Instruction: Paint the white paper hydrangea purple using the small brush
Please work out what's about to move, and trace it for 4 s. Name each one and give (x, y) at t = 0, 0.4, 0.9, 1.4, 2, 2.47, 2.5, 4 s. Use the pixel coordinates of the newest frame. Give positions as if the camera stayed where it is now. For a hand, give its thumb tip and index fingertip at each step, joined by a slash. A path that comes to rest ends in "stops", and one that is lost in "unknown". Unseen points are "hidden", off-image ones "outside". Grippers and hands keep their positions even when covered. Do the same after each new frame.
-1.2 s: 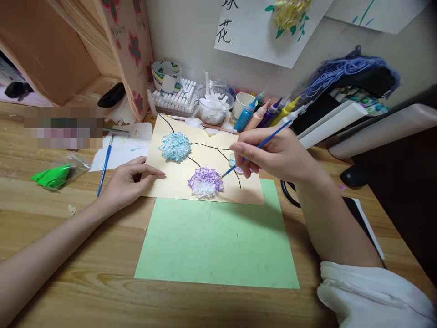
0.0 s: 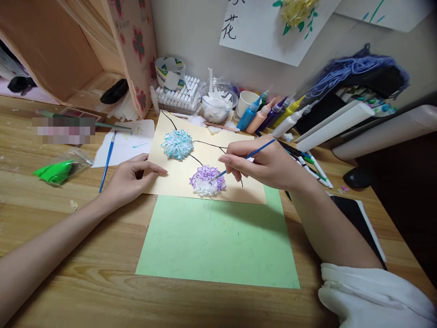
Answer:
small blue paintbrush: (244, 159) (247, 157) (246, 159) (249, 154) (268, 139) (280, 135) (277, 139) (284, 137)
right hand: (220, 162)/(235, 176) (220, 162)/(235, 176) (221, 162)/(234, 177) (227, 155)/(238, 171) (247, 135)/(263, 153) (255, 125)/(261, 154) (254, 127)/(259, 158) (256, 125)/(264, 156)

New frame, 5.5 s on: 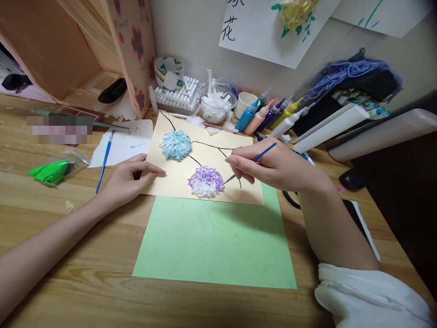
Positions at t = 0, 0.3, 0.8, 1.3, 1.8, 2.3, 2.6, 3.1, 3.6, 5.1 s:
small blue paintbrush: (250, 164) (256, 165) (249, 168) (244, 172) (243, 173) (257, 168) (272, 143) (269, 141) (252, 174) (265, 147)
right hand: (227, 161)/(245, 181) (230, 163)/(247, 184) (222, 170)/(240, 187) (220, 171)/(241, 187) (219, 174)/(241, 189) (231, 168)/(249, 185) (248, 139)/(269, 158) (247, 136)/(266, 157) (227, 176)/(247, 189) (247, 144)/(262, 159)

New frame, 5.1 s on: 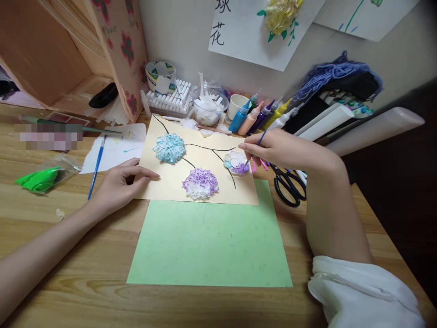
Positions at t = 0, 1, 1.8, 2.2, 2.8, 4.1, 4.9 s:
small blue paintbrush: (256, 149) (240, 166) (260, 144) (257, 145) (244, 161) (236, 170) (235, 172)
right hand: (238, 146)/(254, 160) (216, 166)/(231, 182) (240, 141)/(257, 157) (240, 139)/(253, 157) (222, 155)/(236, 180) (212, 168)/(229, 185) (211, 172)/(228, 186)

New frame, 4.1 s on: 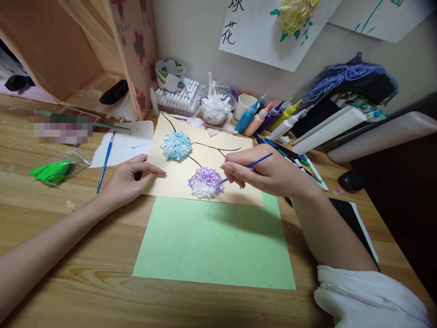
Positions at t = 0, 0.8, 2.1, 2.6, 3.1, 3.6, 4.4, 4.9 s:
small blue paintbrush: (245, 169) (244, 171) (262, 145) (261, 144) (270, 138) (244, 163) (243, 165) (250, 161)
right hand: (222, 166)/(237, 184) (221, 170)/(236, 185) (243, 138)/(258, 156) (243, 136)/(257, 156) (250, 129)/(261, 156) (224, 158)/(237, 180) (226, 161)/(239, 180) (227, 160)/(239, 180)

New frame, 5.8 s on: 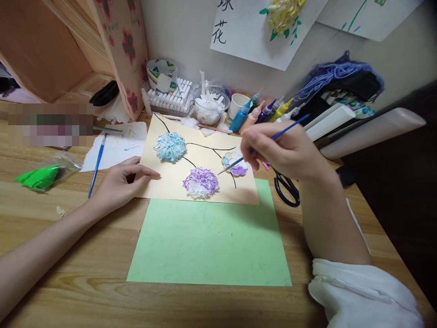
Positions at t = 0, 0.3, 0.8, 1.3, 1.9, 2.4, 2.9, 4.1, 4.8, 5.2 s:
small blue paintbrush: (264, 144) (256, 145) (252, 143) (232, 161) (223, 171) (226, 170) (222, 172) (234, 166) stops
right hand: (241, 133)/(250, 163) (238, 138)/(255, 155) (237, 132)/(253, 154) (217, 151)/(226, 177) (206, 164)/(219, 184) (205, 164)/(218, 184) (203, 167)/(217, 184) (216, 160)/(229, 181) (213, 158)/(226, 179) (215, 156)/(225, 180)

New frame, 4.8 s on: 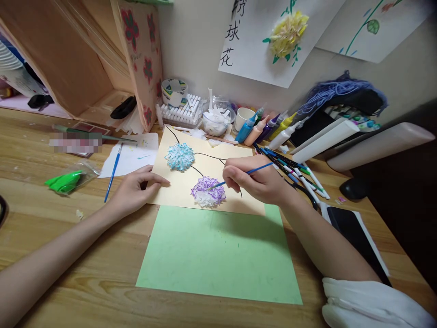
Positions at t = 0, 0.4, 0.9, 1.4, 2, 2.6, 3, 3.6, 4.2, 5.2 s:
small blue paintbrush: (241, 176) (240, 176) (296, 189) (294, 189) (291, 190) (292, 191) (302, 215) (263, 225) (265, 226) (296, 192)
right hand: (224, 169)/(235, 189) (226, 167)/(233, 190) (286, 172)/(280, 169) (294, 188)/(279, 187) (290, 187)/(274, 188) (290, 189)/(275, 189) (293, 210)/(278, 208) (253, 223)/(242, 221) (258, 223)/(246, 220) (290, 188)/(277, 190)

